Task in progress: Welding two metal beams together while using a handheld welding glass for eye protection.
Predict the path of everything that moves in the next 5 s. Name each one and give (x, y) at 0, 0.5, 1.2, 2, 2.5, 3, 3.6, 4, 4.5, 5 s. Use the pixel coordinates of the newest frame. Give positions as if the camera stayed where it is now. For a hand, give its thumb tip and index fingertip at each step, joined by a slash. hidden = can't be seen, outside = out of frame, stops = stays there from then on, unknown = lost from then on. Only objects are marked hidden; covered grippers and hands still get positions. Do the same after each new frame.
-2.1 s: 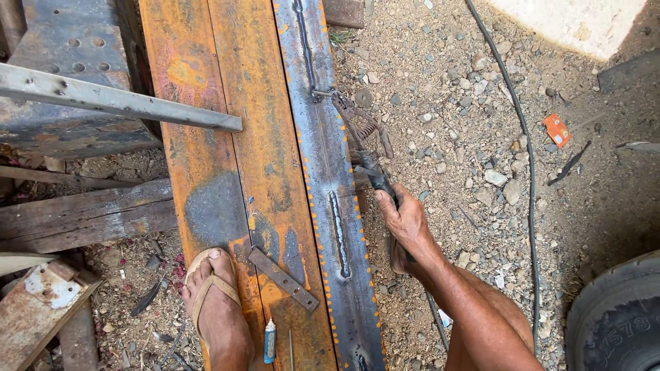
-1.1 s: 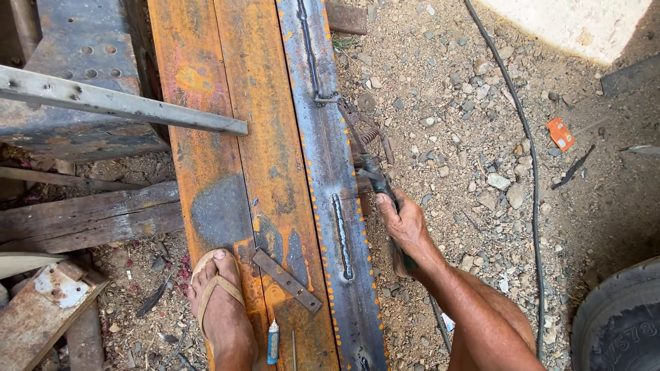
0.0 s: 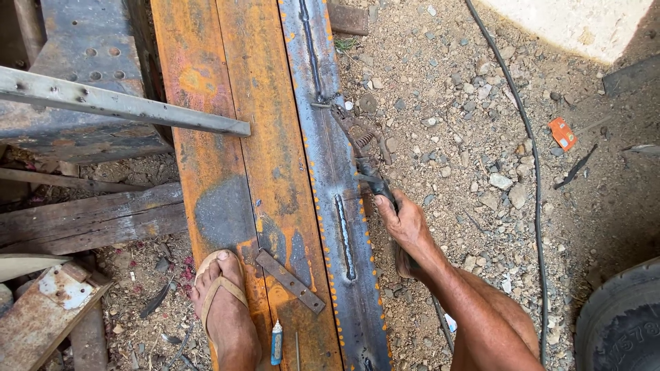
welding electrode holder with black handle: (371, 176) (378, 174) (378, 174) (376, 171) (369, 154) (357, 153) (367, 140) (359, 134) stops
dark rectangular welding glass: hidden hidden hidden hidden (351, 344) (306, 338) (282, 340) (327, 356) outside (364, 357)
left hand: (224, 259)/(220, 261) (222, 256)/(220, 258) (219, 257)/(219, 258) (216, 258)/(218, 260) outside/(269, 343) (214, 352)/(226, 347) outside/(187, 369) outside outside (186, 245)/(180, 243)
right hand: (381, 201)/(384, 207) (389, 200)/(390, 191) (388, 200)/(391, 205) (386, 198)/(388, 193) (375, 168)/(380, 175) (363, 169)/(371, 166) (374, 161)/(381, 151) (367, 158)/(381, 142) (369, 159)/(372, 149) (368, 161)/(371, 170)

